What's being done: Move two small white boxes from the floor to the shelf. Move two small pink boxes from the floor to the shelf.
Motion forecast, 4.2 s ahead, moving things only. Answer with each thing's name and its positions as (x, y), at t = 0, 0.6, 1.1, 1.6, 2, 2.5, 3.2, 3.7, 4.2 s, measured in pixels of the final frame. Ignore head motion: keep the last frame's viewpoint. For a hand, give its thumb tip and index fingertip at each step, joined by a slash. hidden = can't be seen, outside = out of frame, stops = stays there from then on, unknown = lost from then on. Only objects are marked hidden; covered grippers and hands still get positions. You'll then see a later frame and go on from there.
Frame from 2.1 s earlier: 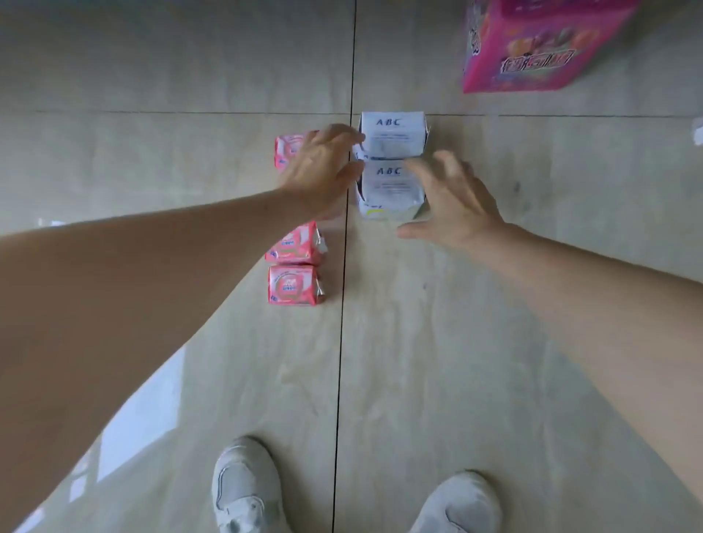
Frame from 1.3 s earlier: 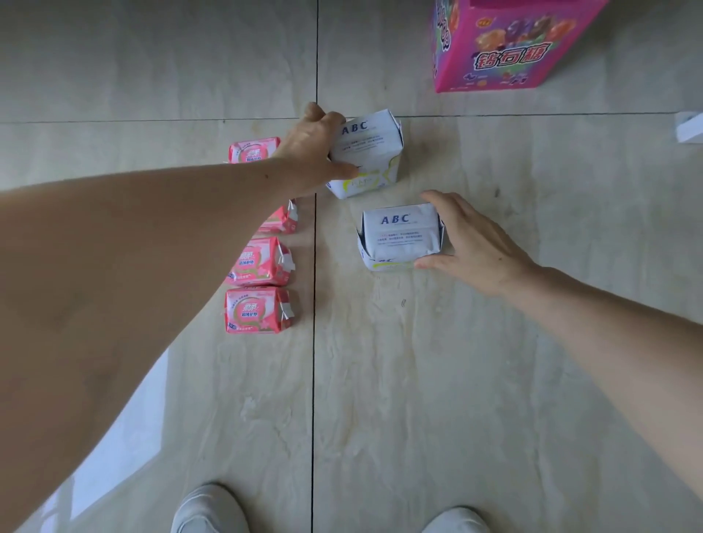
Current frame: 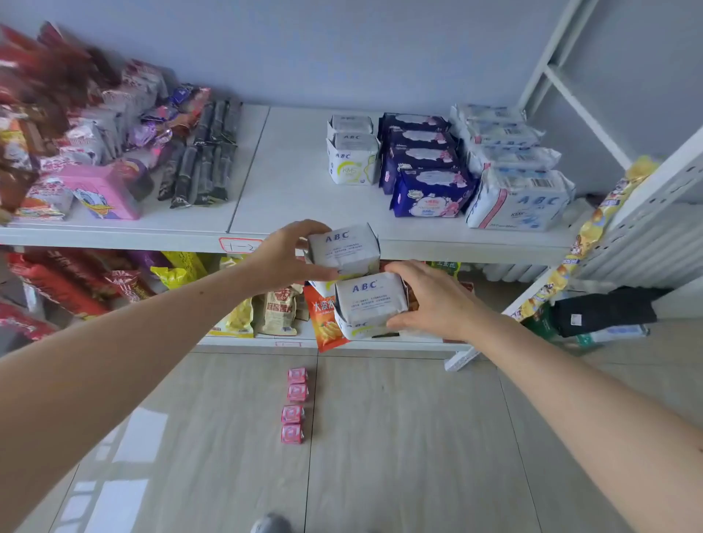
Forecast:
small white ABC box: (345, 252) (347, 164) (351, 167) (347, 156) stops
small white ABC box: (370, 303) (358, 207) (355, 200) (351, 186) stops
left hand: (336, 275)/(332, 233) (337, 178)/(331, 152) (343, 171)/(336, 149) (349, 146)/(353, 132) (358, 142)/(363, 127) (359, 137)/(366, 122) (351, 134)/(349, 111) (317, 188)/(317, 172) (278, 323)/(281, 314)
right hand: (386, 322)/(383, 267) (366, 220)/(374, 182) (363, 224)/(373, 176) (348, 213)/(350, 166) (350, 212)/(354, 168) (350, 201)/(353, 157) (385, 220)/(384, 158) (366, 236)/(361, 205) (329, 345)/(324, 322)

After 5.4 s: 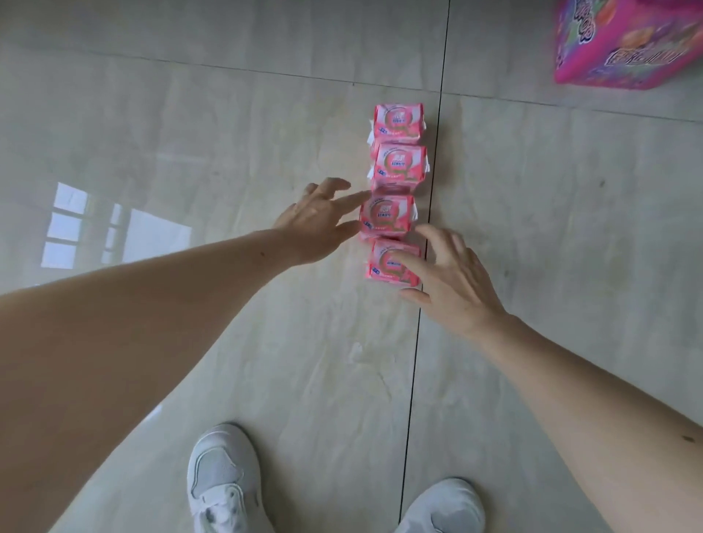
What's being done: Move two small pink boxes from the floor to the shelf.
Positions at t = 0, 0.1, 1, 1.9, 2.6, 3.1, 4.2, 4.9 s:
small pink box: (393, 262) (404, 264) (437, 286) hidden hidden hidden hidden hidden
left hand: (358, 220)/(368, 188) (360, 221)/(366, 183) (375, 216)/(369, 173) unknown
right hand: (407, 300)/(400, 259) (414, 302)/(412, 257) (446, 313)/(447, 231) unknown

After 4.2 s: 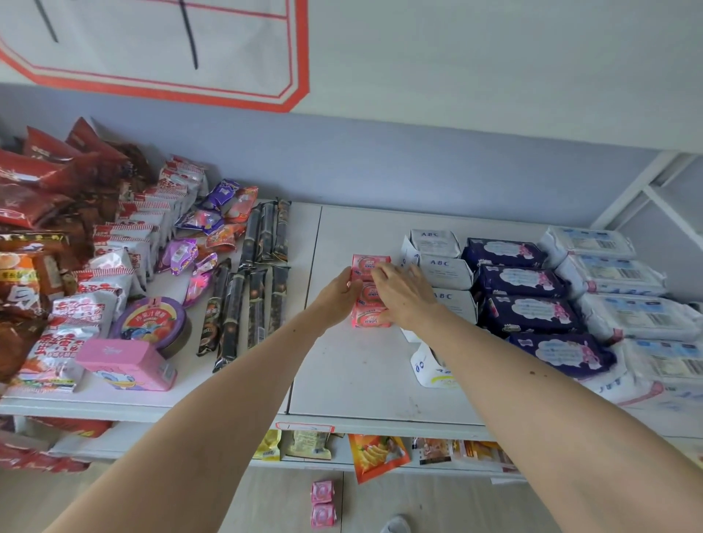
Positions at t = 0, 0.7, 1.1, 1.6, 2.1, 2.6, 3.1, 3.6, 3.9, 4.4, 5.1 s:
small pink box: (322, 491) (322, 491) (322, 491) (322, 491) (322, 491) (322, 491) (323, 495) (318, 503) (324, 519) outside (355, 366)
small pink box: (323, 514) (323, 514) (323, 514) (323, 514) (323, 514) (323, 514) (333, 528) outside outside outside (370, 436)
small pink box: (370, 302) (369, 299) (377, 287) stops
left hand: (360, 280)/(366, 281) (341, 300)/(334, 285) (334, 362)/(342, 343) outside/(333, 514) outside (307, 515)/(310, 498) (319, 502)/(321, 479) (318, 510)/(316, 492) (324, 528)/(323, 501) outside/(329, 508) (349, 391)/(329, 355)
right hand: (379, 316)/(376, 271) (379, 324)/(376, 291) (401, 382)/(387, 365) (400, 524)/(389, 515) outside outside/(328, 515) outside/(340, 521) outside/(341, 523) outside outside (376, 463)/(376, 387)

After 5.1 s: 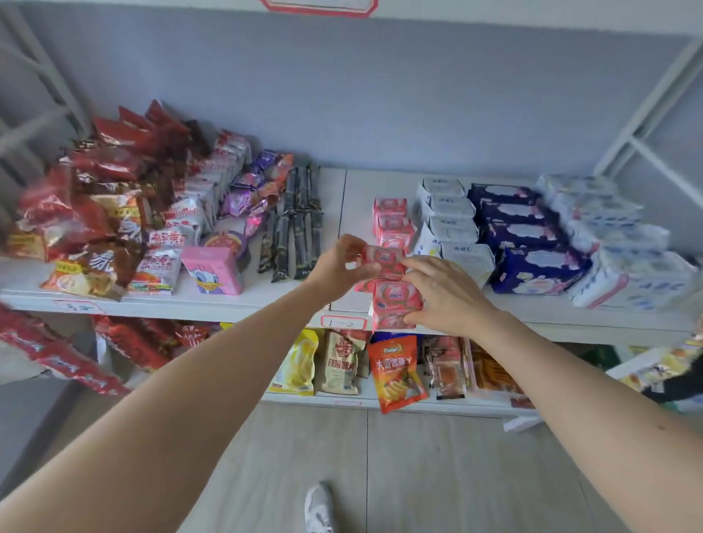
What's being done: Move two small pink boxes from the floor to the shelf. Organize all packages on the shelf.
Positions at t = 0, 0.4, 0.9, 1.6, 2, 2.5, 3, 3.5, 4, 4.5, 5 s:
small pink box: (382, 265) (393, 249) (392, 249) stops
small pink box: (395, 304) (399, 282) (396, 281) (396, 278) stops
left hand: (379, 271)/(363, 252) (391, 246)/(380, 237) (384, 245)/(381, 244) (391, 212)/(376, 194) (394, 215)/(392, 205) (387, 202)/(377, 193) (394, 206)/(394, 211) (395, 208)/(399, 212) (394, 197)/(378, 196) (448, 196)/(447, 176) (448, 210)/(454, 195)
right hand: (400, 317)/(399, 270) (403, 286)/(406, 251) (398, 289)/(399, 253) (395, 288)/(398, 241) (400, 287)/(401, 247) (399, 285)/(401, 240) (396, 281)/(399, 230) (397, 281)/(399, 231) (400, 285)/(404, 227) (449, 292)/(451, 225) (439, 282)/(445, 224)

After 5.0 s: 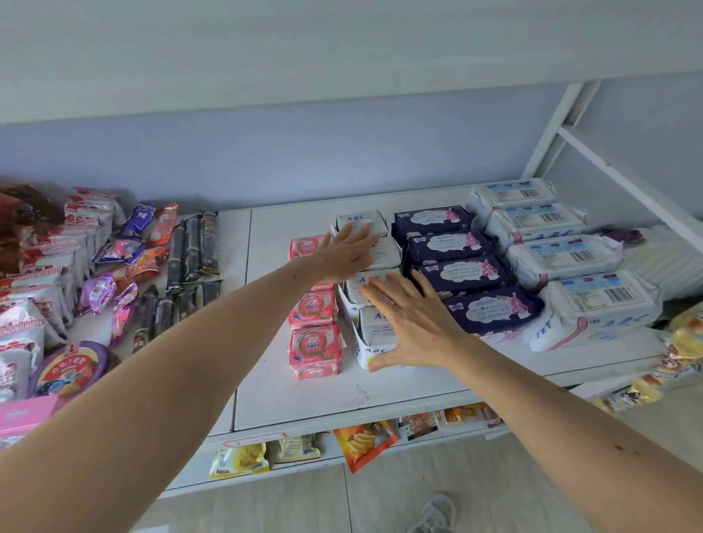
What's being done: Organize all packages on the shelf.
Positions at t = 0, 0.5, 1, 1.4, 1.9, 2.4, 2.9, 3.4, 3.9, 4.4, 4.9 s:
left hand: (369, 257)/(375, 233) (368, 257)/(375, 235) (365, 259)/(376, 236) (373, 234)/(375, 212) (382, 244)/(378, 218) (378, 244)/(375, 220) (351, 246)/(349, 232) (361, 234)/(356, 205) (428, 236)/(419, 208) (437, 244)/(431, 224) (436, 244)/(432, 222)
right hand: (367, 368)/(365, 283) (367, 370)/(352, 300) (366, 361)/(348, 298) (365, 361)/(347, 298) (366, 360)/(348, 297) (366, 361)/(349, 297) (373, 361)/(369, 285) (404, 362)/(406, 276) (489, 349)/(473, 262) (490, 340)/(466, 253) (468, 335)/(460, 258)

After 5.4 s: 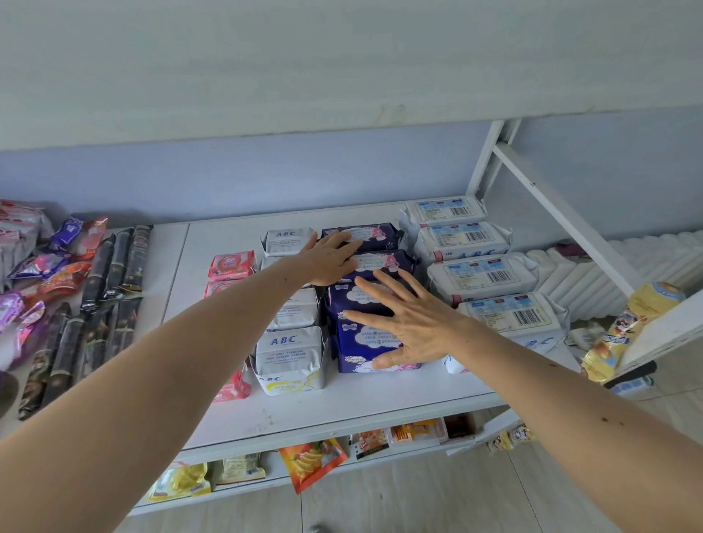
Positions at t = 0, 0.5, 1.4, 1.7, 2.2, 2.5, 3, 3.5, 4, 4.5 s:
left hand: (356, 259)/(359, 239) (356, 261)/(360, 241) (370, 259)/(367, 233) (371, 256)/(368, 232) (411, 245)/(405, 215) (450, 240)/(442, 211) (459, 238)/(446, 216) (449, 238)/(423, 216) (456, 222)/(431, 220) (409, 278)/(389, 248)
right hand: (371, 360)/(346, 305) (370, 356)/(341, 310) (375, 356)/(347, 308) (376, 357)/(348, 304) (424, 358)/(405, 283) (489, 344)/(481, 267) (492, 335)/(476, 271) (501, 223)/(508, 218) (497, 206)/(488, 217) (461, 245)/(460, 242)

